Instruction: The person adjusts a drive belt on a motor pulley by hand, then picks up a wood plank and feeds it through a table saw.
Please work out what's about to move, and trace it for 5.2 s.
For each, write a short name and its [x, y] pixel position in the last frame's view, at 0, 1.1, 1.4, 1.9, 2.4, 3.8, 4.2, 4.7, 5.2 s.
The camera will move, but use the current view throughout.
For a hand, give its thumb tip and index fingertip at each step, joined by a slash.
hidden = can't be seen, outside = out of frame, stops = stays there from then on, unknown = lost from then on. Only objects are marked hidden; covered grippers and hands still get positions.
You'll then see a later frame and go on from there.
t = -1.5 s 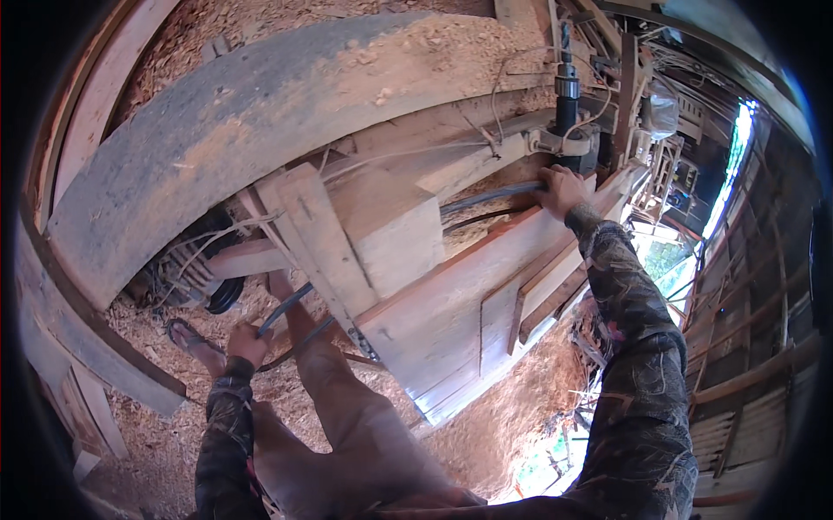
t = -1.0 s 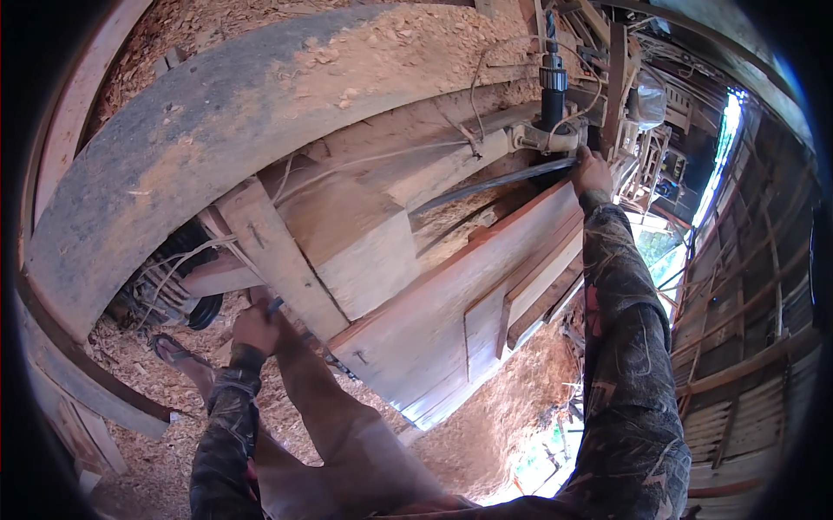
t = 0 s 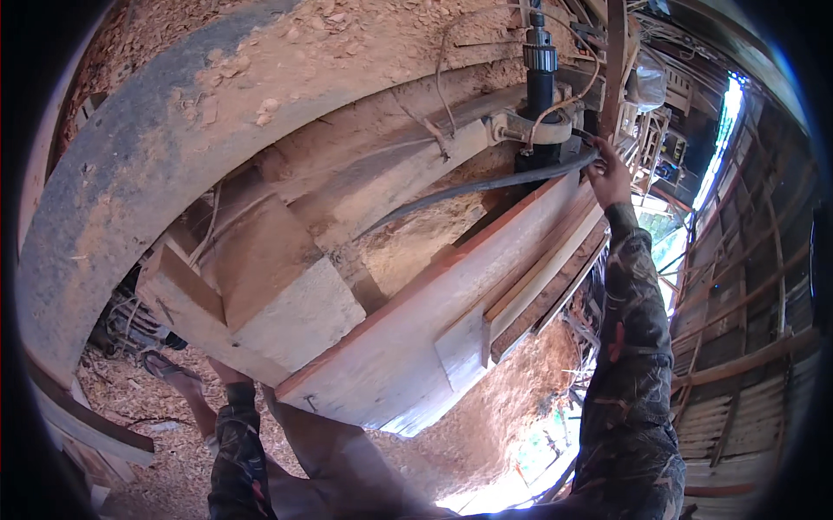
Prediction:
dark rubber drive belt: [442, 196] [443, 199] [438, 209] [418, 234] [423, 232] [236, 340] [272, 377] [412, 240] [231, 363]
left hand: [237, 345]/[229, 341] [237, 334]/[236, 328] [215, 341]/[212, 335] [249, 338]/[238, 327] [255, 358]/[248, 349] [200, 403]/[204, 390] [261, 416]/[255, 429] [284, 469]/[288, 469] [197, 423]/[190, 409]
right hand: [591, 159]/[591, 140] [582, 131]/[590, 145] [569, 141]/[574, 151] [568, 153]/[569, 152] [569, 157]/[569, 156] [583, 143]/[579, 146] [581, 134]/[574, 140] [581, 140]/[577, 146] [592, 141]/[601, 149]

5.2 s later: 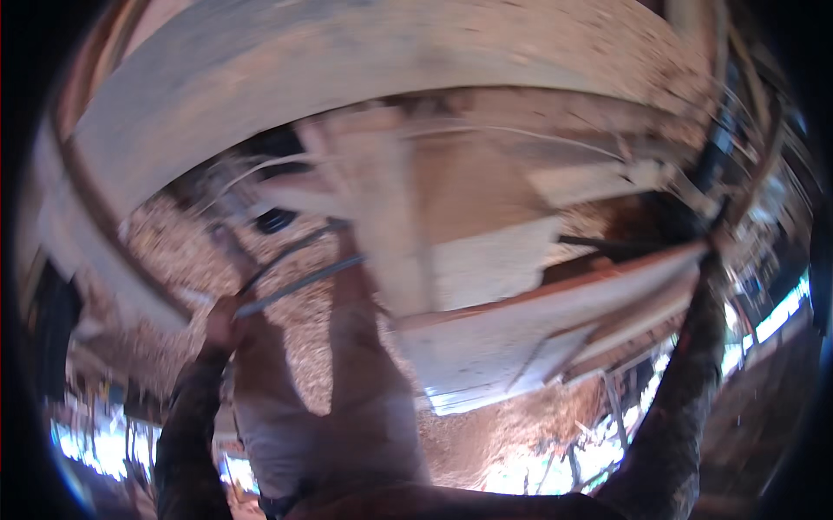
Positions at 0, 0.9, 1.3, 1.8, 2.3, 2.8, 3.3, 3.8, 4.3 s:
dark rubber drive belt: [319, 274] [340, 232] [328, 236] [335, 225] [293, 250] [299, 219] [302, 221] [296, 217] [347, 220]
left hand: [244, 318]/[243, 301] [251, 259]/[250, 252] [245, 275]/[244, 264] [247, 261]/[246, 249] [251, 256]/[250, 245] [259, 231]/[255, 231] [259, 229]/[259, 225] [274, 233]/[272, 228] [254, 233]/[249, 225]
right hand: [713, 217]/[716, 228] [313, 448]/[303, 423] [297, 408]/[301, 397] [299, 278]/[304, 255] [302, 252]/[313, 242] [301, 226]/[317, 214] [297, 230]/[317, 222] [288, 224]/[309, 220] [275, 232]/[292, 226]

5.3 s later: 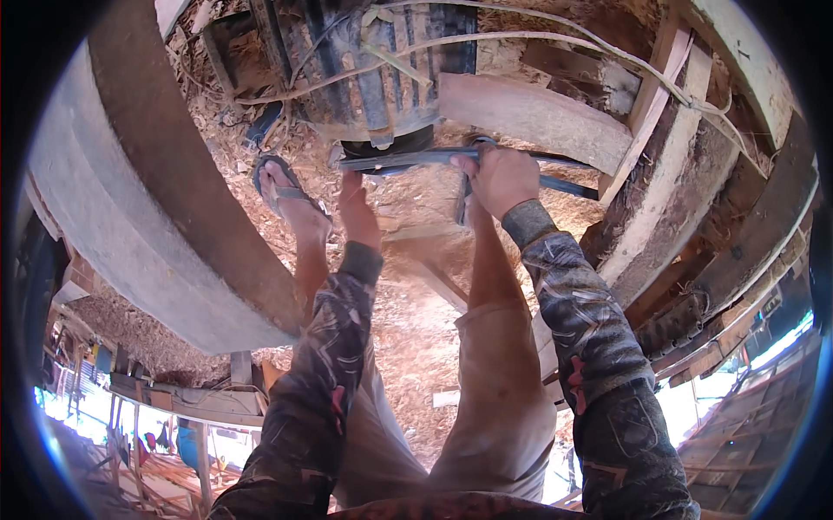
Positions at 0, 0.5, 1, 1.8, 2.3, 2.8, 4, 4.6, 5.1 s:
dark rubber drive belt: [440, 156] [523, 185] [450, 169] [435, 173] [447, 170] [436, 184] [423, 196] [473, 179] [495, 183]
left hand: [344, 176]/[354, 166] [345, 152]/[345, 158] [343, 156]/[345, 160] [342, 146]/[354, 152] [336, 148]/[337, 154] [335, 154]/[337, 154] [353, 181]/[359, 181] [358, 179]/[350, 169] [341, 161]/[331, 163]
right hand: [455, 158]/[486, 157] [428, 167]/[455, 166] [474, 173]/[507, 175] [460, 172]/[492, 182] [458, 163]/[492, 172] [462, 187]/[498, 162] [432, 197]/[457, 193] [411, 172]/[420, 172] [429, 180]/[453, 171]

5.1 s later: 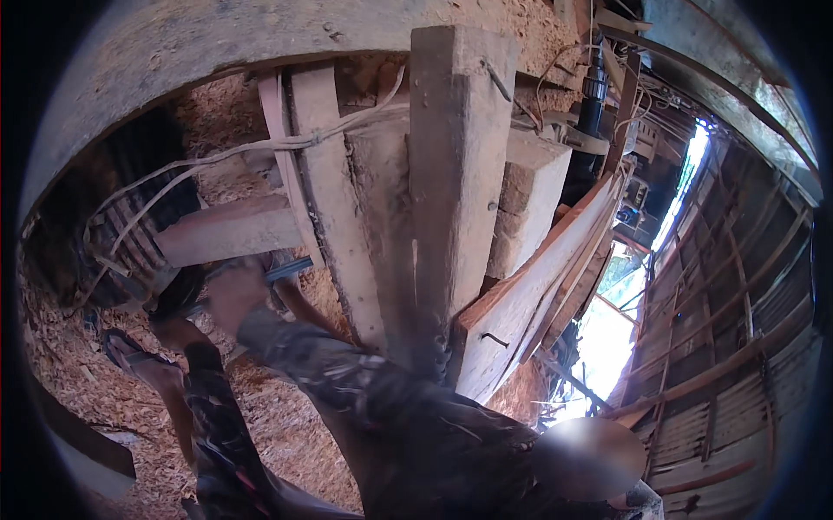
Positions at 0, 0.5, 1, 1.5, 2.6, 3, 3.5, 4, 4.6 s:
dark rubber drive belt: [280, 272] [293, 275] [290, 278] [275, 288] [234, 292] [231, 294] [303, 274] [292, 274] [284, 275]
left hand: [160, 308]/[156, 311] [147, 302]/[155, 299] [154, 309]/[150, 307] [153, 313]/[150, 309] [146, 299]/[152, 283] [146, 297]/[154, 281] [143, 291]/[151, 279] stops
right hand: [214, 304]/[229, 286] [212, 304]/[234, 297] [209, 302]/[228, 295] [199, 314]/[216, 308] [230, 297]/[262, 270] [221, 296]/[255, 290] [211, 303]/[243, 300] [203, 308]/[232, 304] [201, 309]/[225, 303]

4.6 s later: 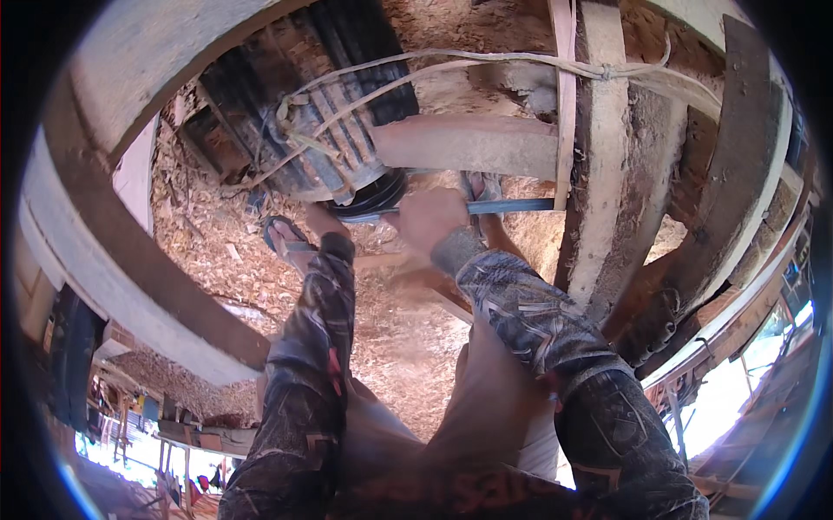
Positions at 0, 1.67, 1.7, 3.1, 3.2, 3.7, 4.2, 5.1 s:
dark rubber drive belt: [484, 207] [437, 206] [438, 206] [436, 216] stops
left hand: [312, 192]/[323, 183] [291, 386]/[287, 372] [289, 388]/[285, 375] [246, 386]/[244, 375] [262, 389]/[259, 378] [277, 402]/[273, 392] [214, 360]/[213, 346] [479, 466]/[479, 455]
right hand: [390, 219]/[417, 219] [478, 206]/[509, 201] [468, 206]/[499, 200] [442, 221]/[452, 234] [503, 213]/[512, 225] [456, 264]/[463, 266] [412, 438]/[408, 435] [414, 460]/[410, 460]

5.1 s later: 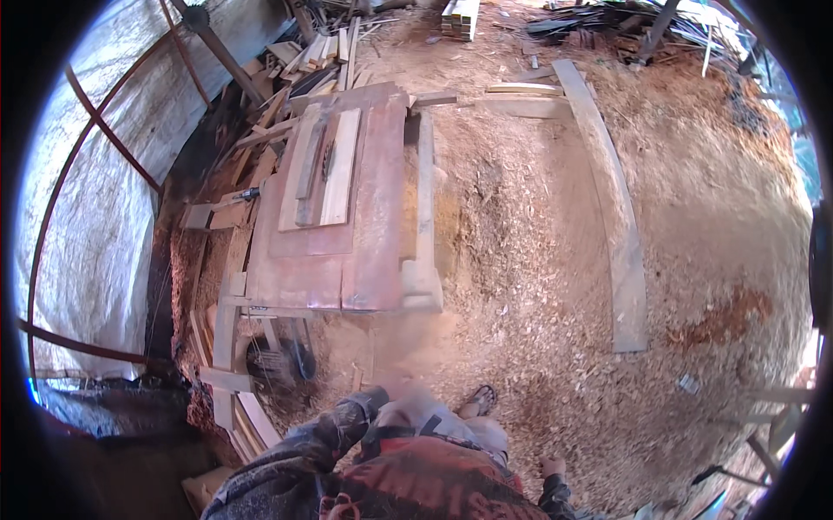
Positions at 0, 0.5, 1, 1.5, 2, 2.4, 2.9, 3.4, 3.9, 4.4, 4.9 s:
small wooden stick: hidden hidden hidden hidden hidden hidden [336, 95] [339, 107] [322, 110] hidden hidden
left hand: [408, 380]/[405, 376] [432, 322]/[422, 323] [515, 28]/[519, 35] outside outside [378, 41]/[379, 45] [347, 75]/[346, 78] [357, 84]/[356, 91] [360, 83]/[359, 89] [364, 84]/[362, 91] [283, 133]/[281, 137]
right hand: [540, 454]/[539, 460] [593, 324]/[595, 330] [599, 188]/[600, 192] [560, 53]/[560, 56] [475, 49]/[479, 50] [429, 46]/[431, 46] [353, 91]/[357, 91] [345, 113]/[347, 110] [325, 111]/[327, 113] [321, 114]/[322, 116] [333, 87]/[330, 87]

